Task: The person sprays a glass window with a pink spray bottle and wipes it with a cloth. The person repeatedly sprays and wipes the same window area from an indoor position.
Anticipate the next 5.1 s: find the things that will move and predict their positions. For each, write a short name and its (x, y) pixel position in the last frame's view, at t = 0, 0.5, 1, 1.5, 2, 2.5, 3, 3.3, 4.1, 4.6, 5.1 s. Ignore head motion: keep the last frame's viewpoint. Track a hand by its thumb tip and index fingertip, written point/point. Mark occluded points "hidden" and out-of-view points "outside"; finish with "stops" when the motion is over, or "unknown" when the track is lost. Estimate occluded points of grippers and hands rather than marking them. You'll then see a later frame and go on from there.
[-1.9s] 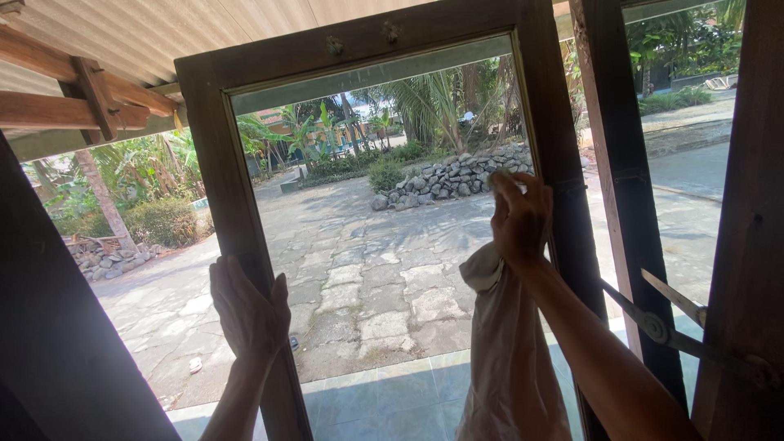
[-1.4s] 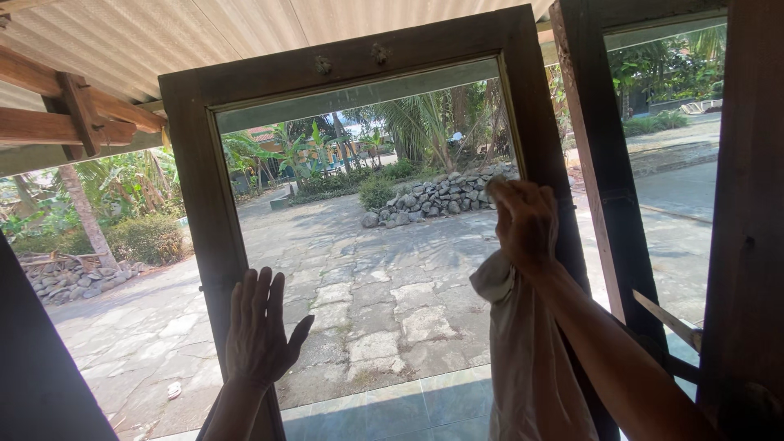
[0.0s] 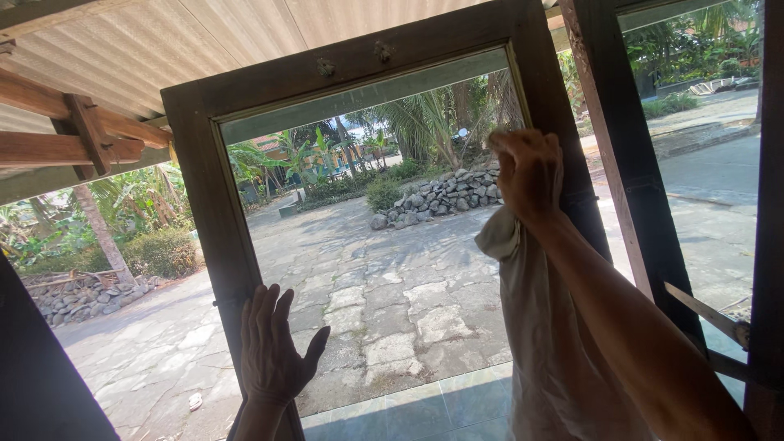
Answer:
pale cleaning cloth: (545, 312) (514, 313) (485, 320) (443, 346) (387, 382) (369, 399) (359, 437) (386, 420) outside outside outside
left hand: (326, 328)/(288, 291) (325, 330)/(285, 293) (321, 329)/(277, 297) (315, 330)/(270, 300) (308, 331)/(263, 303) (270, 329)/(243, 306) (266, 338)/(257, 322) (267, 333)/(256, 320) (277, 328)/(259, 316) (280, 327)/(263, 315) (280, 327)/(265, 315)
right hand: (502, 147)/(496, 142) (464, 144)/(458, 142) (417, 147)/(413, 146) (363, 195)/(350, 199) (310, 255)/(290, 257) (278, 269)/(251, 273) (297, 320)/(270, 314) (363, 278)/(345, 266) (411, 342)/(399, 330) (469, 353)/(461, 340) (517, 312)/(515, 301)

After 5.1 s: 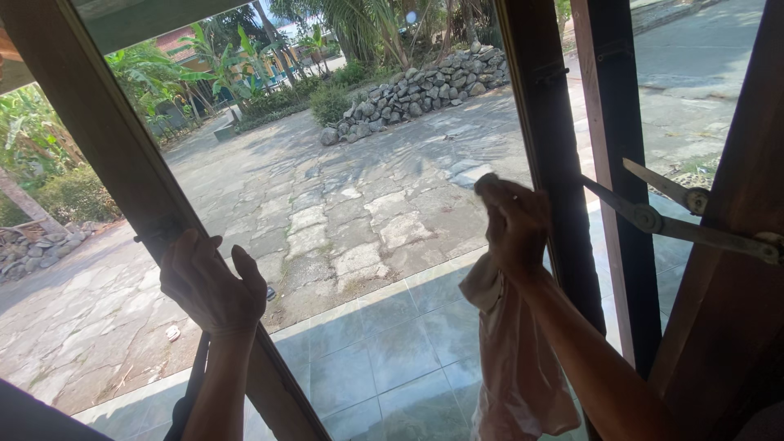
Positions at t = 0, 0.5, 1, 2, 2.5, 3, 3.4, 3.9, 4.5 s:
pale cleaning cloth: (512, 343) (517, 336) (514, 330) (432, 413) outside outside outside outside outside
left hand: (236, 248)/(216, 238) (240, 247)/(221, 236) (234, 250)/(218, 240) (227, 258)/(210, 248) (227, 277)/(200, 260) outside outside outside outside
right hand: (484, 194)/(481, 183) (521, 189)/(525, 178) (517, 178)/(521, 168) (360, 299)/(351, 291) (467, 366)/(458, 346) outside outside outside outside

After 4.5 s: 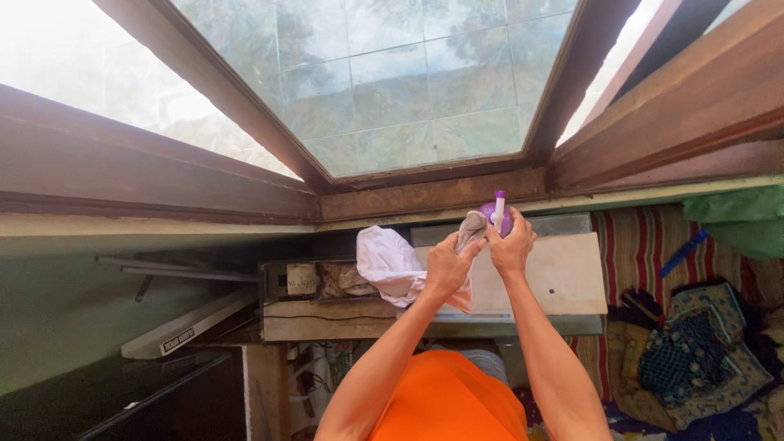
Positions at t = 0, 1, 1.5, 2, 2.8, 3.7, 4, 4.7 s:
pale cleaning cloth: (423, 263) (423, 277) (413, 287) (350, 289) (98, 57) (244, 56) (277, 61) (297, 138)
pink spray bottle: (496, 217) (485, 241) (429, 315) (171, 394) hidden hidden hidden hidden
left hand: (484, 241)/(470, 241) (458, 243)/(450, 243) (404, 235)/(423, 244) (251, 162)/(321, 153) unknown
right hand: (489, 228)/(513, 209) (487, 236)/(494, 225) (447, 243)/(463, 231) (309, 129)/(274, 23) unknown

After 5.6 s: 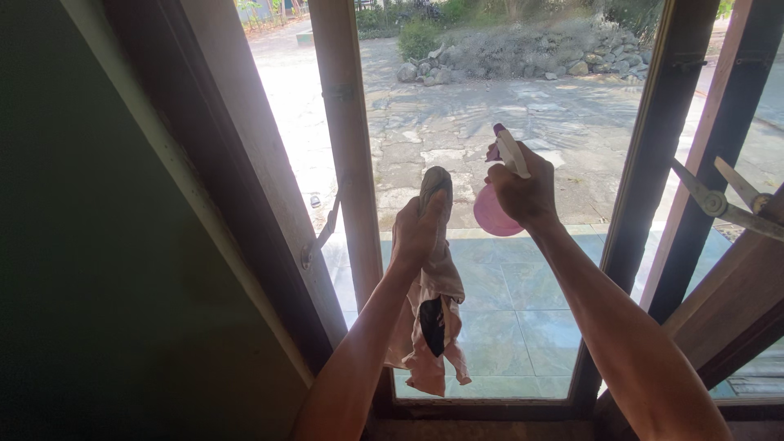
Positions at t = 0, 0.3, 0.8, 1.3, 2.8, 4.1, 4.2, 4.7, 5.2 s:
pale cleaning cloth: (435, 288) (430, 292) (459, 307) (471, 331) (475, 404) outside outside outside outside
pink spray bottle: (502, 194) (510, 203) (576, 223) (558, 263) (553, 358) (511, 405) (522, 412) (529, 434) outside
left hand: (441, 194)/(441, 211) (437, 203)/(436, 219) (475, 224)/(468, 241) (488, 252)/(481, 266) (493, 333)/(487, 340) (452, 390)/(451, 393) (461, 395)/(458, 397) (489, 419)/(486, 422) (485, 432)/(484, 440)
right hand: (497, 166)/(491, 148) (512, 176)/(506, 159) (587, 198)/(597, 164) (564, 239)/(561, 220) (561, 342)/(559, 319) (519, 390)/(518, 369) (532, 395)/(535, 372) (537, 421)/(539, 400) (518, 437)/(520, 417)

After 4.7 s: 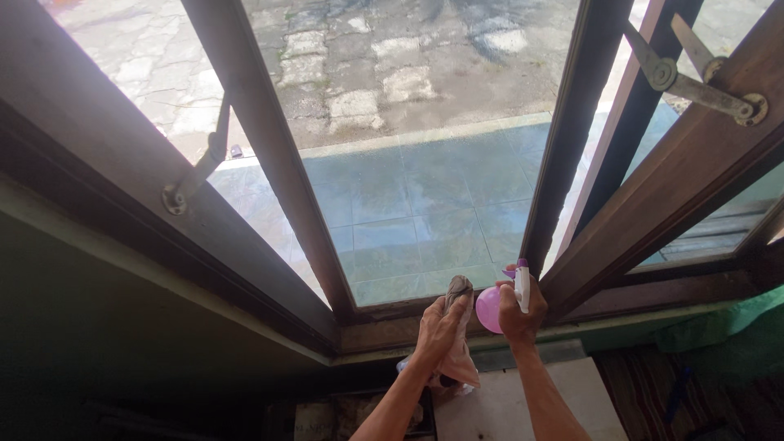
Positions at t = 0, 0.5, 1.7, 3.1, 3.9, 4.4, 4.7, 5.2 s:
pale cleaning cloth: (453, 345) (455, 352) (457, 361) (444, 366) (464, 361) (466, 360) (462, 354) (463, 339)
pink spray bottle: (502, 301) (495, 307) (484, 312) (456, 310) (530, 314) (532, 311) (529, 320) (525, 301)
left hand: (463, 297)/(462, 300) (462, 309)/(464, 315) (448, 323)/(454, 333) (430, 330)/(436, 340) (494, 347)/(490, 356) (492, 352)/(487, 355) (485, 344)/(481, 343) (481, 319)/(466, 313)
right hand: (509, 288)/(509, 269) (493, 305)/(493, 288) (483, 312)/(479, 299) (448, 318)/(444, 300) (533, 316)/(549, 311) (527, 321)/(553, 314) (521, 332)/(551, 322) (519, 320)/(524, 317)

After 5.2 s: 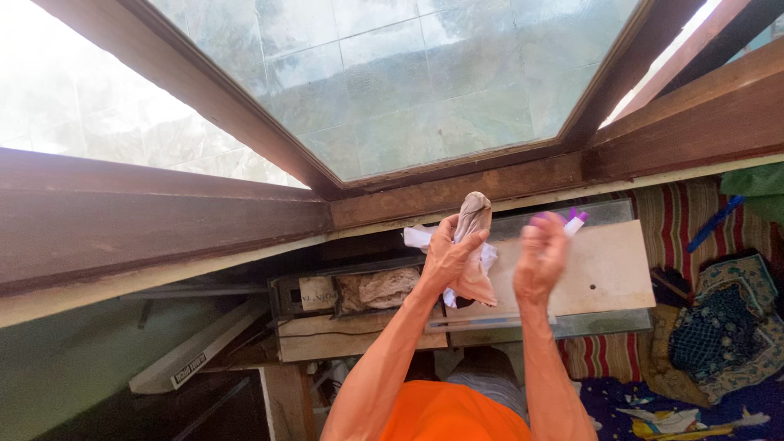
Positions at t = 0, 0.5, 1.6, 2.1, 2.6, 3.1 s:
pale cleaning cloth: (463, 254) (451, 225) (448, 211) (459, 209) (465, 222) (472, 199)
left hand: (485, 233)/(469, 218) (424, 203)/(410, 193) (400, 193)/(404, 188) stops
right hand: (535, 229)/(544, 217) (489, 175)/(494, 171) (470, 157)/(479, 150) (505, 161)/(516, 154) (532, 169)/(539, 165) (535, 125)/(547, 114)

